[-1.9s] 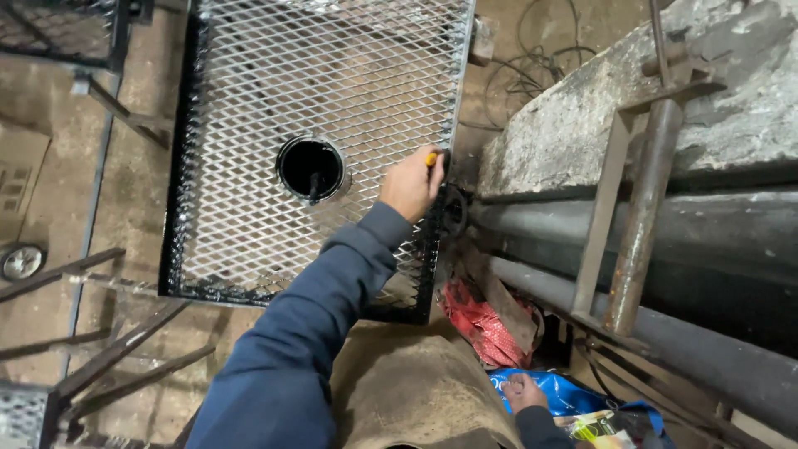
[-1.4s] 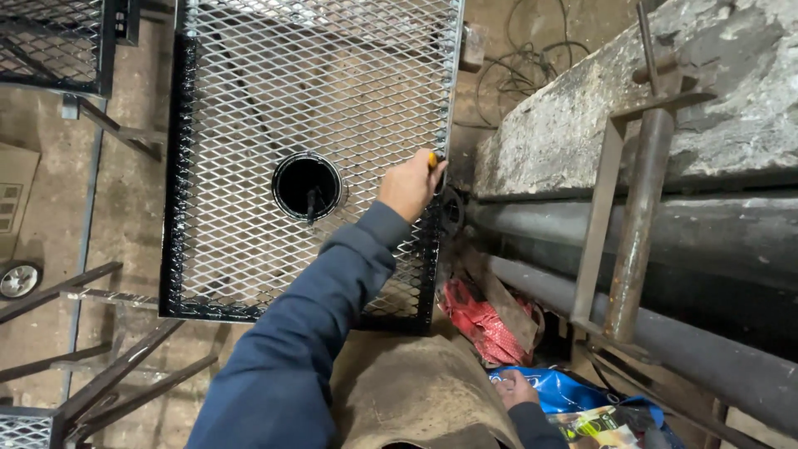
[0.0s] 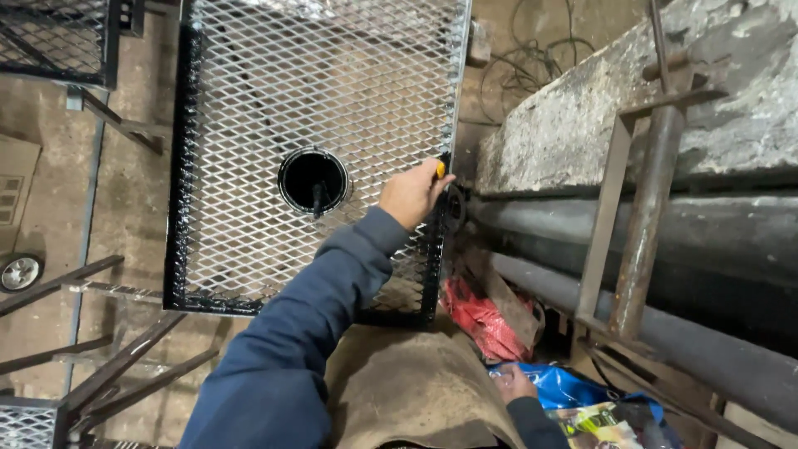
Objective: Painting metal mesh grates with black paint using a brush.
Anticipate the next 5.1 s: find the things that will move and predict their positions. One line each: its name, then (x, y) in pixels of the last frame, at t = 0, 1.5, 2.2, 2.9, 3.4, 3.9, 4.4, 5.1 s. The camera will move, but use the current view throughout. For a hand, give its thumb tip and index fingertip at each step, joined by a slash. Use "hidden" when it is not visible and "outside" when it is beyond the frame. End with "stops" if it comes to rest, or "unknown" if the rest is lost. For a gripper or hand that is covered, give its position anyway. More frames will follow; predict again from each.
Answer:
yellow-handled paintbrush: (441, 167) (411, 173) (407, 184) (420, 231) (434, 181) (384, 296) (270, 191) (278, 180)
left hand: (451, 178)/(435, 172) (414, 172)/(401, 176) (409, 197)/(410, 186) (422, 251)/(423, 233) (440, 199)/(432, 198) (392, 308)/(392, 290) (281, 194)/(269, 183) (287, 182)/(276, 174)
right hand: (494, 381)/(502, 374) (490, 382)/(498, 376) (487, 379)/(497, 372) (487, 379)/(496, 370) (487, 377)/(496, 371) (485, 371)/(494, 364) (483, 363)/(492, 355) (478, 368)/(487, 362)

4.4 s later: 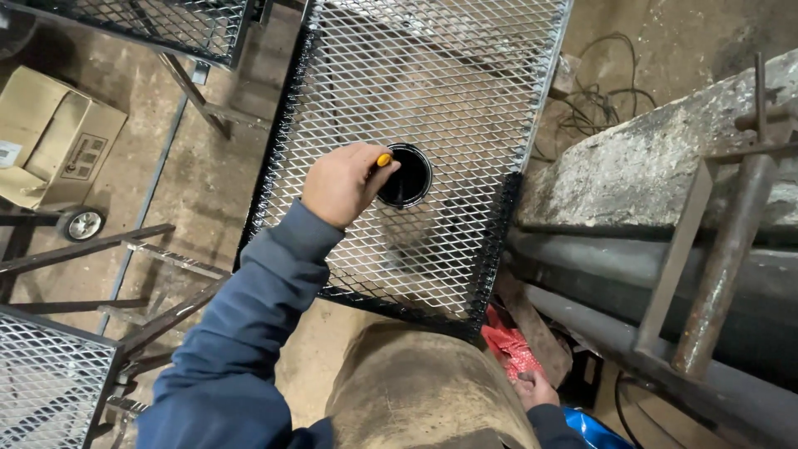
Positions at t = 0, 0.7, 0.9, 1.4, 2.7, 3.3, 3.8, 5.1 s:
yellow-handled paintbrush: (387, 163) (384, 158) (384, 158) (384, 161) (502, 179) (523, 154) (530, 136) (513, 135)
left hand: (395, 168)/(387, 156) (393, 161)/(384, 153) (393, 163)/(383, 156) (391, 165)/(383, 157) (496, 185)/(499, 174) (528, 151)/(524, 145) (538, 138)/(533, 134) (520, 127)/(518, 129)
right hand: (515, 381)/(525, 374) (510, 384)/(519, 380) (510, 385)/(520, 381) (509, 388)/(518, 384) (530, 386)/(539, 383) (540, 408)/(549, 403) (539, 402)/(547, 397) (540, 397)/(546, 394)

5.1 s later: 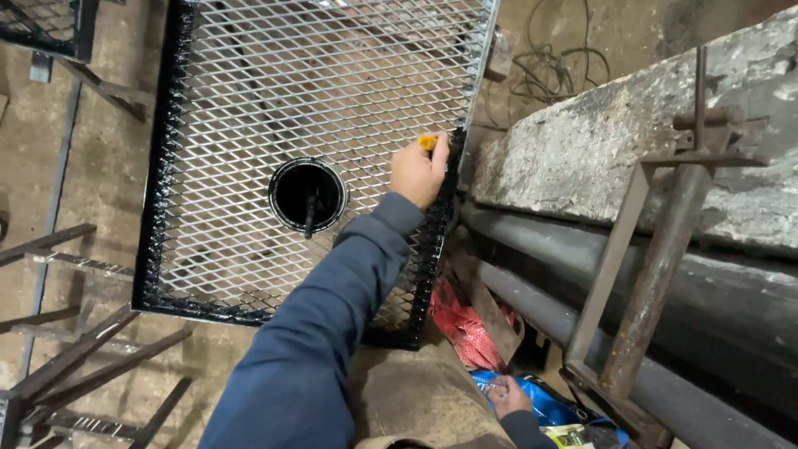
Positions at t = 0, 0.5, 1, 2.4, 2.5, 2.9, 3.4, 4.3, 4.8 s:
yellow-handled paintbrush: (435, 142) (434, 160) (438, 149) (443, 178) (446, 172) (454, 147) (456, 142) (410, 219) (434, 167)
left hand: (442, 134)/(441, 134) (443, 155)/(442, 154) (445, 151)/(446, 144) (453, 170)/(448, 167) (456, 173)/(451, 170) (462, 144)/(455, 145) (464, 147)/(459, 141) (418, 216)/(419, 209) (444, 176)/(439, 165)
right hand: (487, 388)/(494, 383) (488, 388)/(496, 381) (485, 385)/(493, 379) (478, 390)/(486, 382) (480, 383)/(488, 376) (486, 388)/(493, 380) (488, 388)/(495, 383) (477, 384)/(486, 379) (472, 393)/(481, 386)

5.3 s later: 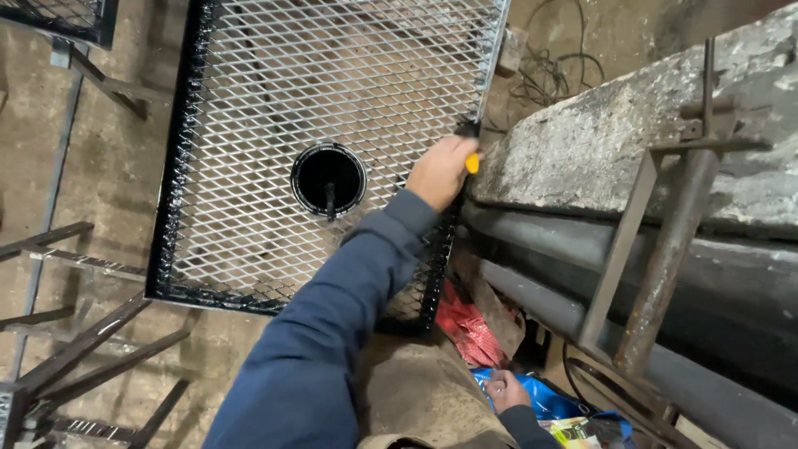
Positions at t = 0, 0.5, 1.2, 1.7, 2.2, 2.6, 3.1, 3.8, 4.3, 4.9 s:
yellow-handled paintbrush: (471, 150) (367, 198) (308, 113) (315, 78) (376, 218) (393, 284) (243, 61) (285, 64) (282, 67) (208, 96)
open can of black paint: (328, 181) (328, 181) (336, 159) (330, 89) (316, 89) stops
left hand: (475, 158)/(472, 146) (385, 251)/(398, 221) (345, 193)/(337, 134) (337, 126)/(312, 54) (381, 228)/(383, 210) (392, 303)/(401, 282) (255, 62)/(241, 39) (295, 65)/(278, 63) (293, 70)/(278, 69) (142, 107)/(172, 116)
right hand: (485, 383)/(493, 378) (480, 362)/(488, 356) (473, 374)/(482, 367) (471, 386)/(481, 380) (469, 376)/(479, 369) (471, 376)/(477, 371) (458, 367)/(468, 363) stops

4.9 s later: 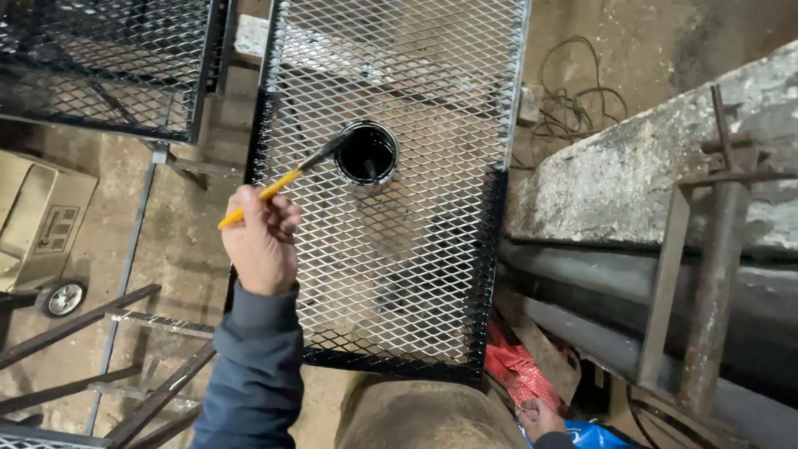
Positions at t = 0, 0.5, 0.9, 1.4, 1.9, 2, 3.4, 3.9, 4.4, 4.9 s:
yellow-handled paintbrush: (289, 177) (482, 172) (502, 151) (508, 140) (513, 119) (512, 117) (497, 130) (489, 153) (491, 148) (505, 137)
left hand: (242, 192)/(262, 196) (483, 172)/(480, 166) (511, 156)/(503, 152) (519, 142)/(510, 140) (520, 125)/(510, 123) (521, 122)/(509, 121) (504, 123)/(500, 125) (499, 149)/(492, 155) (503, 149)/(496, 150) (509, 133)/(501, 135)
right hand: (516, 411)/(524, 405) (520, 435)/(529, 427) outside/(526, 443) (519, 447)/(524, 438) (518, 445)/(525, 438) (519, 444)/(526, 438) (524, 439)/(533, 433) stops

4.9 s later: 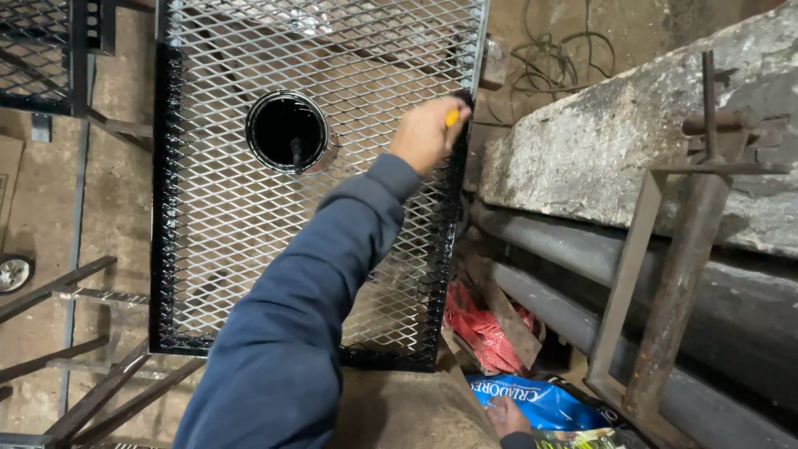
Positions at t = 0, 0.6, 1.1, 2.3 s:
yellow-handled paintbrush: (458, 111) (441, 142) (422, 121) (442, 245)
left hand: (462, 106)/(454, 109) (452, 144)/(452, 140) (425, 130)/(428, 114) (446, 240)/(438, 235)

